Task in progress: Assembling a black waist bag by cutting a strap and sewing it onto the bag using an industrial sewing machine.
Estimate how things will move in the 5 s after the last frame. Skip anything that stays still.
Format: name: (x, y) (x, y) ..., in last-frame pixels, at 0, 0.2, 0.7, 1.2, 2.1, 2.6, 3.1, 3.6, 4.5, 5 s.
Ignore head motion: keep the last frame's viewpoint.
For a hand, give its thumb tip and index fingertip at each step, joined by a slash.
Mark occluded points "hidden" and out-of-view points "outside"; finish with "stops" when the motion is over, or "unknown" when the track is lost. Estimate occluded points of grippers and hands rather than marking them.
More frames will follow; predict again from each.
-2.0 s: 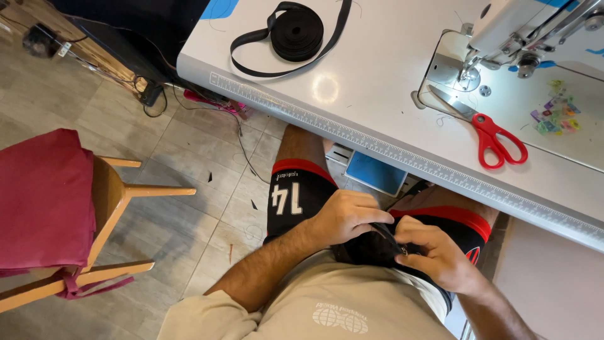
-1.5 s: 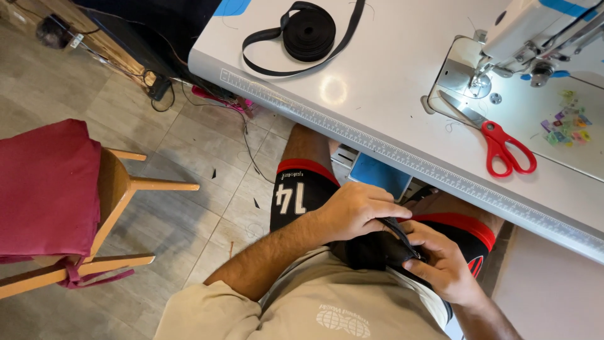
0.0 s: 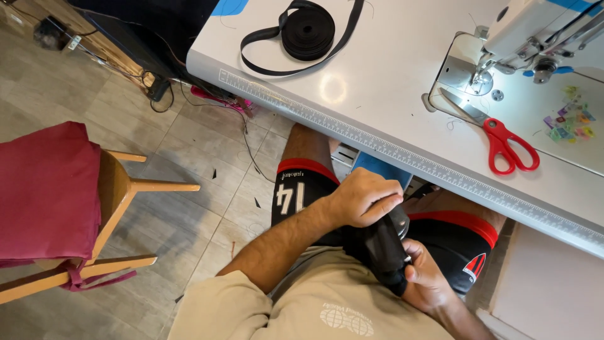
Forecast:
black zippered waist bag: (382, 246) (381, 247) (377, 234) (372, 236) (380, 269) (379, 255) (390, 234) (382, 246) stops
left hand: (400, 195)/(393, 201) (404, 200)/(396, 205) (383, 238)/(387, 202) (364, 202)/(357, 202) (376, 264)/(406, 250) (360, 250)/(398, 234) (399, 254)/(414, 213) (375, 265)/(414, 226) (378, 257)/(414, 216) (378, 255)/(410, 220)
right hand: (410, 272)/(393, 258) (403, 280)/(388, 262) (396, 256)/(388, 243) (399, 259)/(389, 243) (418, 279)/(408, 275) (402, 272)/(384, 246) (407, 248)/(404, 222) (409, 269)/(400, 236) (403, 251)/(401, 231) (400, 270)/(398, 237)

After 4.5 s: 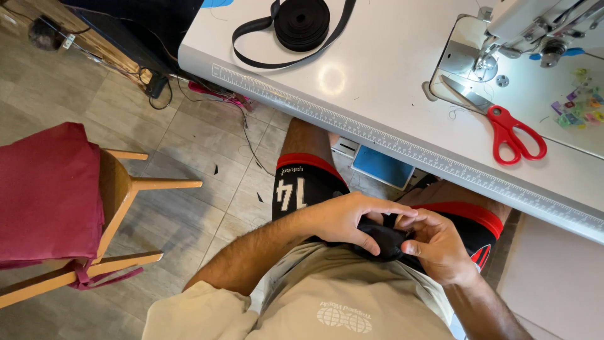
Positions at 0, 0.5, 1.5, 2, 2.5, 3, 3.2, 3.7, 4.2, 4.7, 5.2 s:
black zippered waist bag: (382, 240) (382, 242) (384, 206) (383, 215) (393, 222) (391, 228) (393, 229) (390, 230) (397, 217) (399, 208) (375, 202)
left hand: (379, 253)/(415, 211) (378, 252)/(412, 214) (405, 176)/(406, 173) (390, 234)/(402, 180) (384, 236)/(404, 176) (384, 236)/(405, 183) (385, 220)/(403, 191) (393, 222)/(406, 205) (392, 234)/(409, 213) (388, 243)/(407, 228) (375, 186)/(382, 165)
right hand: (405, 246)/(403, 225) (402, 266)/(400, 232) (391, 233)/(397, 203) (397, 223)/(399, 196) (408, 218)/(402, 202) (413, 219)/(407, 216) (408, 219)/(403, 222) (405, 226)/(400, 234) (413, 237)/(407, 235) (419, 247)/(411, 242) (377, 220)/(380, 192)

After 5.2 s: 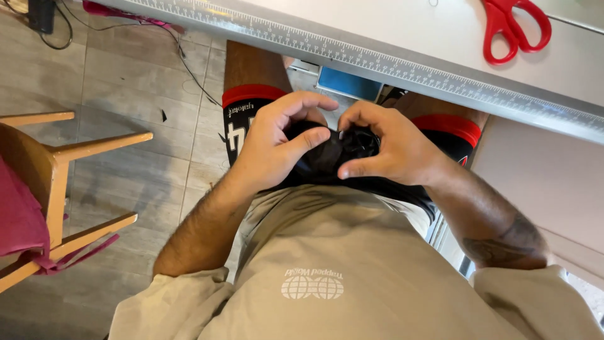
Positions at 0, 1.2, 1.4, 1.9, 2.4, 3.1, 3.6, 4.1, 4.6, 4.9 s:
black zippered waist bag: (335, 153) (322, 105) (321, 105) (336, 121) (343, 131) (335, 147) (336, 159) (333, 160) (326, 160) (332, 162)
left hand: (332, 133)/(339, 101) (323, 147)/(326, 120) (315, 131)/(320, 117) (324, 157)/(323, 140) (348, 158)/(320, 155) (286, 168)/(308, 116) (302, 117)/(318, 134) (309, 108)/(311, 133) (300, 99)/(304, 128) (293, 113)/(315, 123)
right hand: (341, 174)/(341, 135) (355, 148)/(350, 129) (357, 138)/(350, 122) (370, 136)/(359, 118) (366, 120)/(363, 119) (352, 161)/(347, 140) (345, 158)/(340, 150) (342, 168)/(336, 152) (339, 162)/(326, 147) (359, 155)/(337, 134)

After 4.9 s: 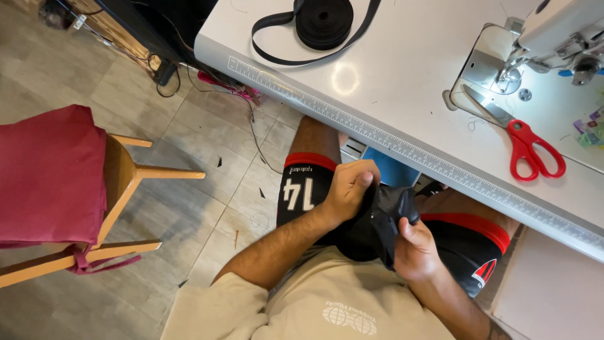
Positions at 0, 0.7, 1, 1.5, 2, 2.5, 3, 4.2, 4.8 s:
black zippered waist bag: (381, 222) (388, 205) (381, 187) (378, 184) (383, 201) (384, 238) (384, 218) (378, 217) (397, 191)
left hand: (368, 174)/(375, 188) (348, 163)/(342, 169) (374, 184)/(359, 166) (374, 190)/(358, 170) (397, 230)/(377, 204) (388, 188)/(389, 199) (356, 207)/(374, 197) (412, 171)/(405, 170) (382, 173)/(377, 179)
right hand: (403, 223)/(385, 203) (464, 222)/(410, 187) (455, 193)/(485, 175) (473, 224)/(492, 192) (382, 205)/(392, 176) (399, 244)/(388, 246) (433, 233)/(437, 194) (402, 237)/(401, 209) (417, 201)/(430, 180)

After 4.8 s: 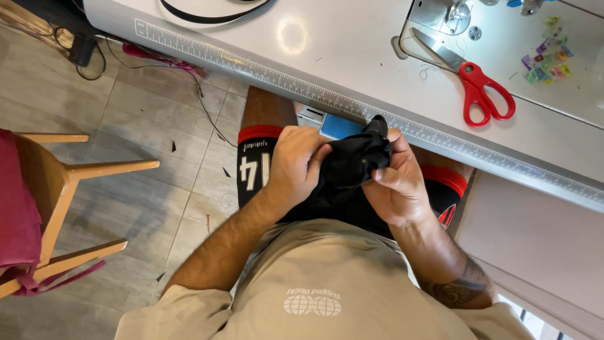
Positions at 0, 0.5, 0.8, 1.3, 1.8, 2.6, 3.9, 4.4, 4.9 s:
black zippered waist bag: (351, 162) (355, 168) (354, 171) (320, 150) (364, 140) (331, 140) (382, 239) (351, 210) (347, 184)
left hand: (333, 144)/(330, 150) (332, 154)/(327, 158) (330, 156)/(325, 156) (285, 121)/(290, 143) (340, 173)/(336, 166) (266, 102)/(266, 105) (331, 213)/(347, 213) (296, 199)/(334, 165) (323, 187)/(320, 173)
right hand: (373, 171)/(384, 145) (400, 166)/(394, 133) (388, 172)/(381, 134) (364, 180)/(386, 146) (357, 161)/(350, 172) (388, 170)/(408, 205) (363, 193)/(362, 196) (366, 190)/(369, 194) (363, 188)/(366, 190)

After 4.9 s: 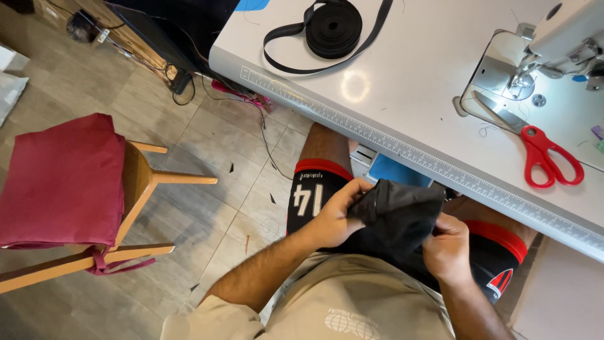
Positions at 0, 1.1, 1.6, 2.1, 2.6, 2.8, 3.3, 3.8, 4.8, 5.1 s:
black zippered waist bag: (396, 217) (372, 171) (358, 163) (374, 205) (377, 200) (365, 180) (374, 164) (376, 210) (408, 90) (416, 85)
left hand: (374, 215)/(374, 201) (347, 164)/(346, 145) (333, 167)/(340, 147) (361, 233)/(378, 204) (361, 246)/(383, 217) (351, 225)/(365, 199) (341, 218)/(355, 177) (353, 216)/(367, 192) (378, 30)/(410, 25) outside
right hand: (411, 225)/(414, 227) (435, 193)/(439, 207) (416, 199)/(407, 195) (432, 210)/(420, 210) (423, 233)/(420, 234) (443, 212)/(444, 216) (451, 203)/(444, 211) (480, 199)/(471, 199) (467, 126)/(480, 102) (491, 134)/(503, 108)

